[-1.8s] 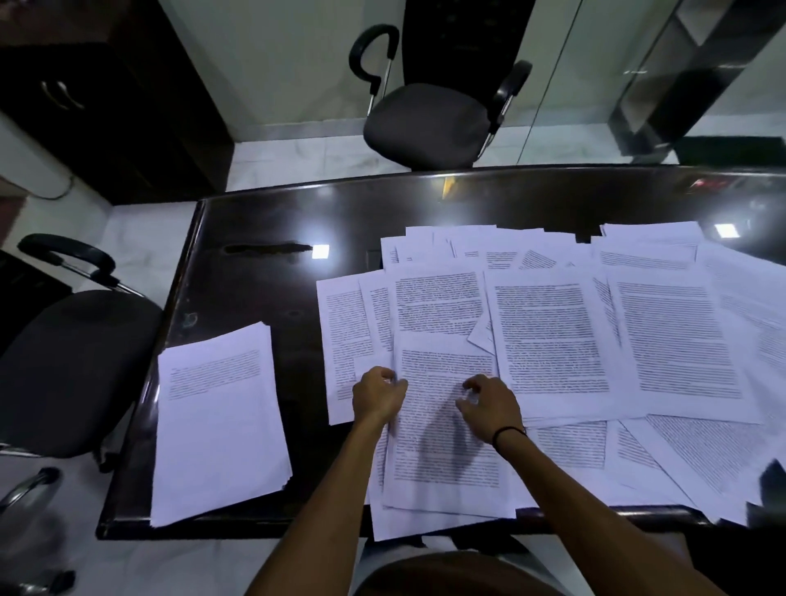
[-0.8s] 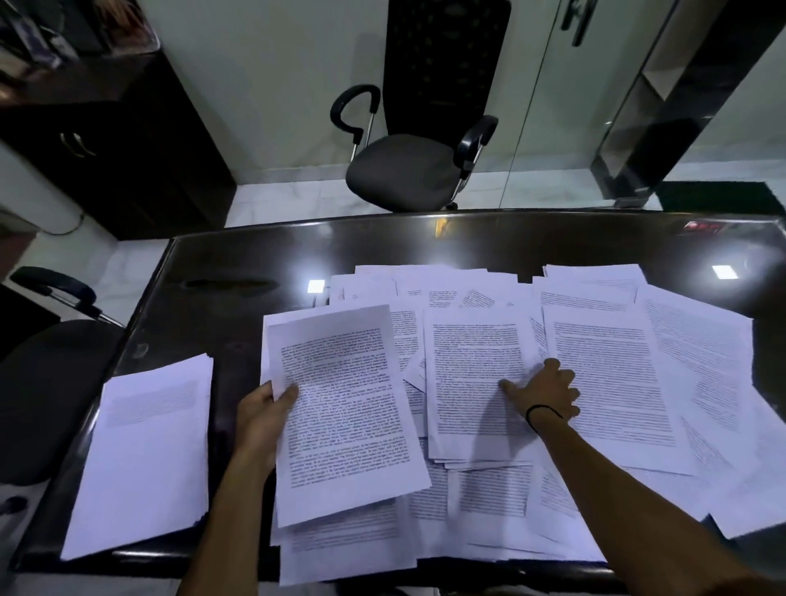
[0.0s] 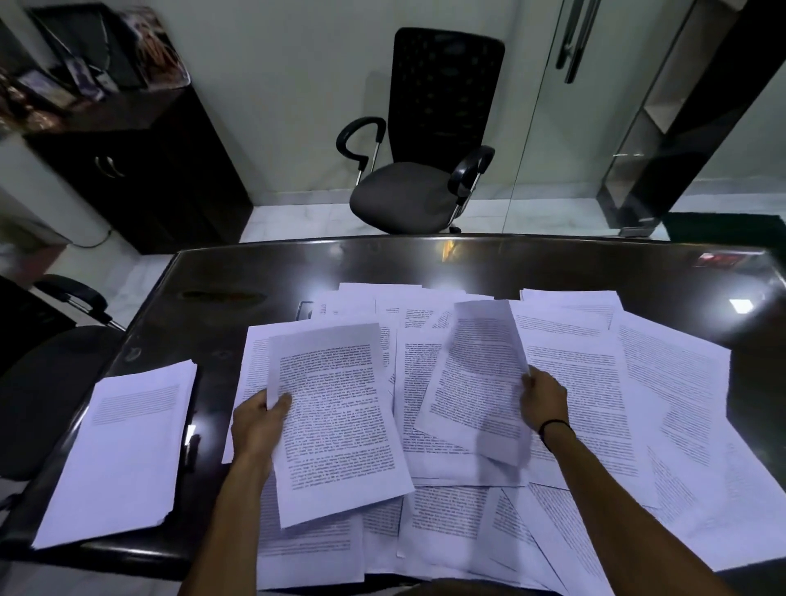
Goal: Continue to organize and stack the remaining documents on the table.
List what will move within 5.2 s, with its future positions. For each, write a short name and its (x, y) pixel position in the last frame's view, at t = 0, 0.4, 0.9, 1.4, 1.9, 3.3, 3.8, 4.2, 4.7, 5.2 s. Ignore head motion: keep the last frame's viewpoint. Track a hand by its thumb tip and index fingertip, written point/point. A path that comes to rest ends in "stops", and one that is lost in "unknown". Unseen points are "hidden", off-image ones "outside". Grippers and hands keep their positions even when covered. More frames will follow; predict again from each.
bundle of printed sheets: (336, 418) (357, 427) (358, 405) (345, 407) (343, 413) (335, 424) (344, 415) (357, 426) (373, 364) (383, 381)
printed paper sheet: (473, 379) (375, 371) hidden hidden hidden hidden hidden hidden hidden hidden
printed paper sheet: (436, 406) (436, 406) (436, 406) (451, 394) (455, 400) hidden hidden hidden hidden hidden
left hand: (289, 393)/(290, 391) (308, 372)/(316, 370) (318, 382)/(317, 377) (302, 391)/(304, 386) (297, 396)/(299, 389) (300, 393)/(303, 390) (308, 386)/(306, 381) (332, 390)/(330, 385) (335, 333)/(333, 333) (341, 366)/(338, 354)
right hand: (522, 377)/(515, 381) (424, 385)/(416, 392) (442, 385)/(461, 368) (482, 390)/(498, 397) (502, 393)/(512, 416) (448, 389)/(460, 379) (444, 374)/(454, 337) (442, 358)/(444, 346) (441, 271)/(442, 293) (425, 362)/(420, 360)

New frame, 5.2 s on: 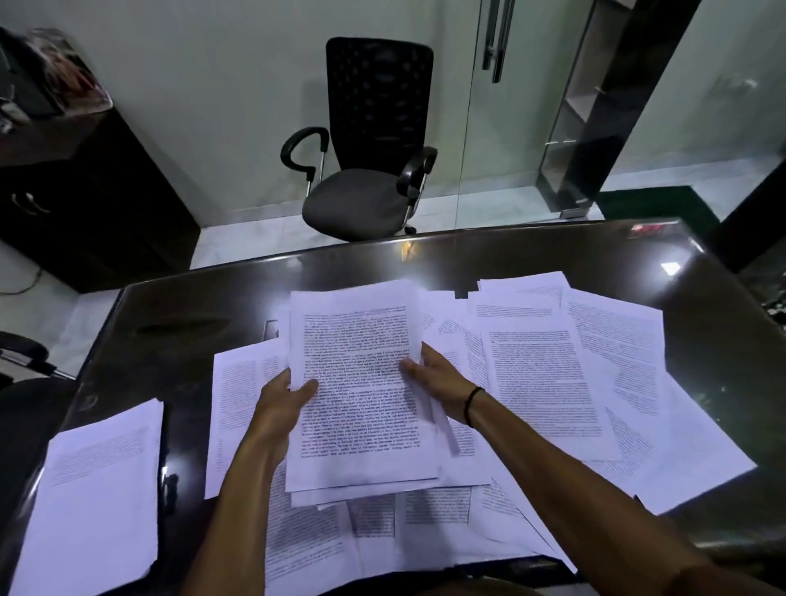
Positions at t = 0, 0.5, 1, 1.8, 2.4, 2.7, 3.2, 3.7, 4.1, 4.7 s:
bundle of printed sheets: (360, 387) (320, 414) (274, 404) (420, 401) (430, 400) (466, 413) (461, 348) (400, 380) (358, 385) (354, 392)
printed paper sheet: (454, 412) (425, 407) (392, 375) (424, 396) hidden hidden hidden hidden hidden hidden
printed paper sheet: hidden hidden hidden hidden hidden hidden hidden (484, 351) (456, 369) (443, 379)
left hand: (316, 379)/(311, 368) (274, 415)/(275, 403) (235, 403)/(237, 393) (376, 384)/(368, 376) (383, 385)/(374, 378) (433, 379)/(426, 374) (409, 326)/(410, 325) (358, 373)/(348, 360) (314, 376)/(307, 367) (311, 380)/(304, 369)
right hand: (397, 363)/(392, 362) (443, 415)/(474, 383) (429, 371)/(424, 366) (461, 394)/(456, 380) (523, 356)/(516, 316) (512, 317)/(507, 315) (513, 262)/(514, 282) (430, 361)/(423, 355) (465, 395)/(510, 365) (465, 386)/(495, 373)

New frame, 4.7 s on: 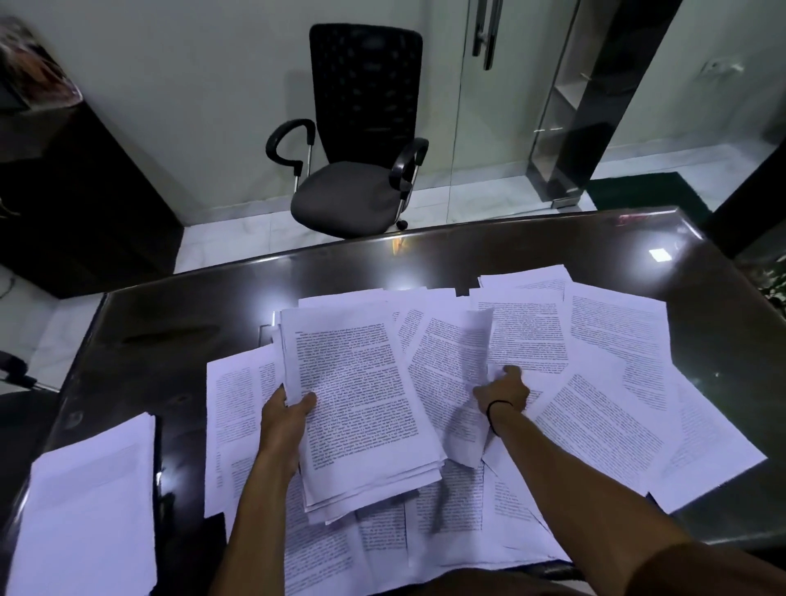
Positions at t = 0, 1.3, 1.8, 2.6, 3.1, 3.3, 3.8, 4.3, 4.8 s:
bundle of printed sheets: (359, 399) (430, 399) (476, 420) (489, 370) (511, 363) (502, 402) (472, 397) (453, 407) (408, 420)
printed paper sheet: (448, 381) (433, 395) hidden hidden hidden hidden hidden hidden hidden
printed paper sheet: (596, 430) (596, 430) (572, 453) (583, 310) (491, 356) hidden hidden hidden hidden
printed paper sheet: hidden hidden hidden (604, 494) (604, 494) (604, 494) (604, 494) (604, 494) (567, 457)
left hand: (313, 389)/(305, 378) (379, 384)/(393, 385) (450, 395)/(443, 391) (454, 367)/(456, 363) (458, 355)/(458, 351) (457, 371)/(459, 363) (426, 371)/(390, 350) (417, 391)/(407, 381) (373, 406)/(361, 394)
right hand: (473, 388)/(502, 373) (458, 373)/(476, 350) (595, 435)/(625, 390) (625, 368)/(624, 361) (603, 401)/(585, 393) (550, 364)/(554, 378) (511, 380)/(495, 359) (540, 400)/(546, 389) (530, 428)/(531, 366)

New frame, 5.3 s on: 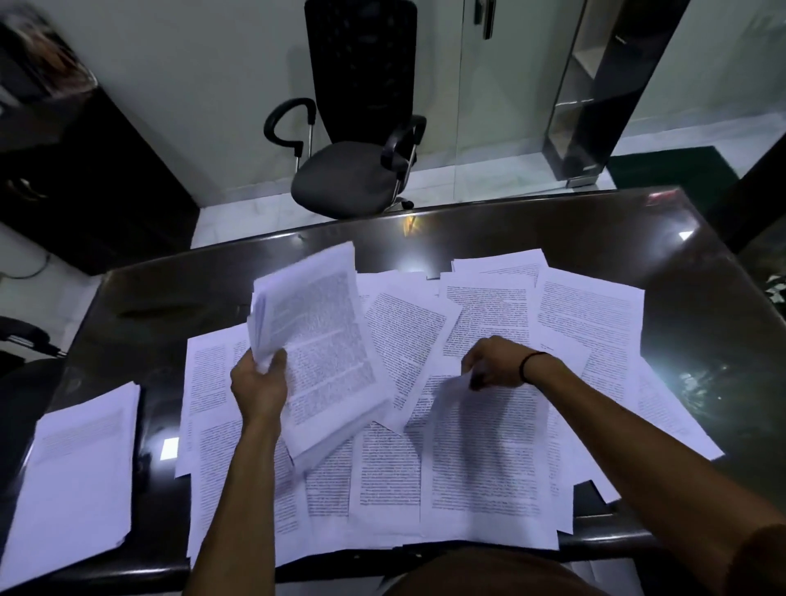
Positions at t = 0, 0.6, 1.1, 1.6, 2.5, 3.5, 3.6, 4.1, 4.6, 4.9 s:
bundle of printed sheets: (319, 350) (405, 408) (414, 412) (465, 404) (458, 373) (325, 431) (300, 438) (145, 481) (139, 459) (151, 436)
printed paper sheet: (488, 455) (407, 406) hidden hidden hidden hidden hidden hidden hidden hidden
printed paper sheet: (403, 347) hidden hidden (376, 348) (387, 295) hidden hidden hidden hidden hidden
printed paper sheet: (243, 482) (243, 482) (243, 482) (243, 482) (243, 482) (243, 482) (243, 482) (238, 479) (262, 438) (266, 407)
left hand: (287, 347)/(274, 343) (343, 381)/(352, 370) (370, 391)/(368, 374) (386, 347)/(372, 347) (349, 318)/(344, 317) (286, 446)/(288, 434) (252, 459)/(253, 448) (100, 511)/(100, 502) (79, 472)/(79, 458) (108, 433)/(108, 420)
right hand: (471, 384)/(465, 378) (399, 328)/(439, 284) (435, 394)/(438, 372) (493, 397)/(500, 381) (480, 365)/(490, 354) (344, 397)/(336, 380) (321, 397)/(317, 399) (259, 467)/(287, 411) (305, 397)/(307, 389) (305, 372)/(318, 376)

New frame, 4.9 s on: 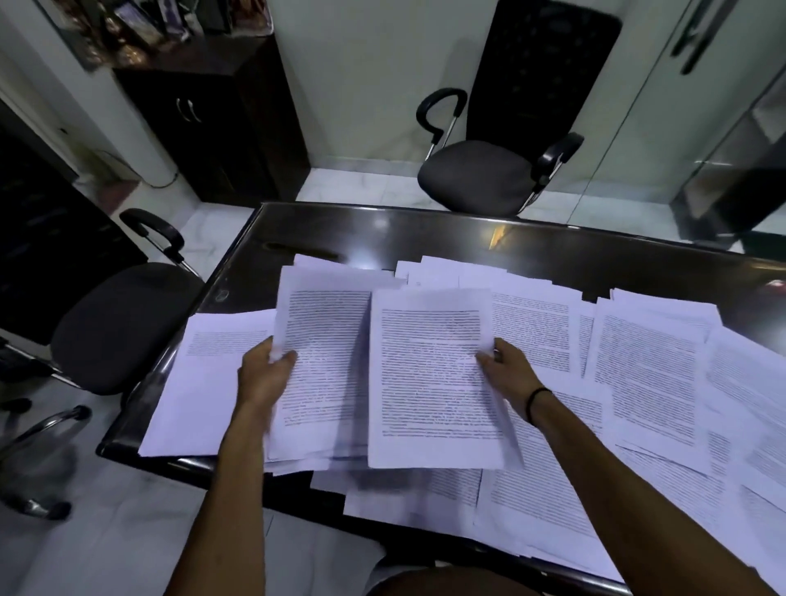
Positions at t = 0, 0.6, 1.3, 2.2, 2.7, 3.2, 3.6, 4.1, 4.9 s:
bundle of printed sheets: (325, 366) (348, 412) (329, 390) (428, 357) (454, 342) (440, 342) (437, 339) (440, 338) (420, 404)
left hand: (293, 351)/(295, 339) (312, 403)/(311, 396) (291, 377)/(287, 367) (389, 339)/(383, 330) (411, 333)/(402, 337) (384, 301)/(387, 320) (379, 290)/(379, 328) (417, 352)/(396, 336) (383, 386)/(385, 371)
right hand: (475, 354)/(478, 361) (414, 378)/(425, 368) (460, 349)/(468, 355) (466, 358)/(473, 334) (485, 342)/(502, 331) (482, 292)/(491, 308) (453, 320)/(474, 308) (491, 287)/(493, 316) (460, 377)/(467, 375)

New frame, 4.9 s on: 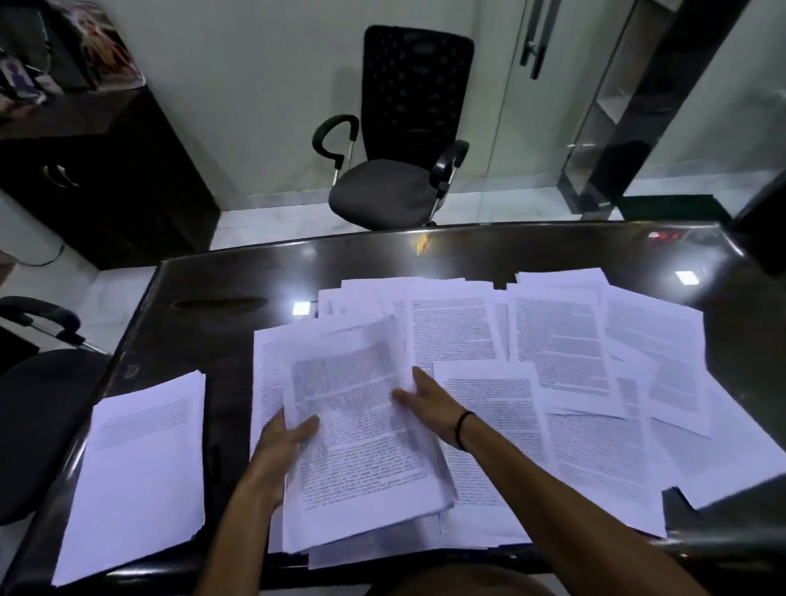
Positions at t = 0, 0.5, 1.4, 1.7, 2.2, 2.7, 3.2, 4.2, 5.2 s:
bundle of printed sheets: (360, 430) (361, 445) (375, 410) (385, 380) (348, 361) (339, 356) (315, 353) (476, 368) (450, 362)
printed paper sheet: (494, 442) (494, 441) (374, 410) (381, 386) hidden hidden hidden hidden hidden
printed paper sheet: (452, 338) (452, 338) (452, 338) (452, 338) (451, 332) (436, 319) (421, 319) (486, 359) hidden
printed paper sheet: (562, 347) (562, 347) (562, 347) (562, 347) (562, 347) (562, 347) (562, 347) (562, 347) (563, 331)
left hand: (319, 422)/(319, 407) (326, 428)/(323, 413) (326, 375)/(342, 382) (339, 353)/(347, 353) (316, 352)/(312, 346) (305, 344)/(300, 337) (294, 343)/(292, 331) (425, 322)/(441, 329) (416, 335)/(400, 326)
right hand: (391, 393)/(401, 388) (500, 436)/(555, 414) (404, 393)/(404, 365) (402, 364)/(406, 338) (452, 340)/(487, 310) (456, 312)/(455, 316) (446, 311)/(443, 309) (510, 327)/(503, 337) (599, 309)/(597, 311)

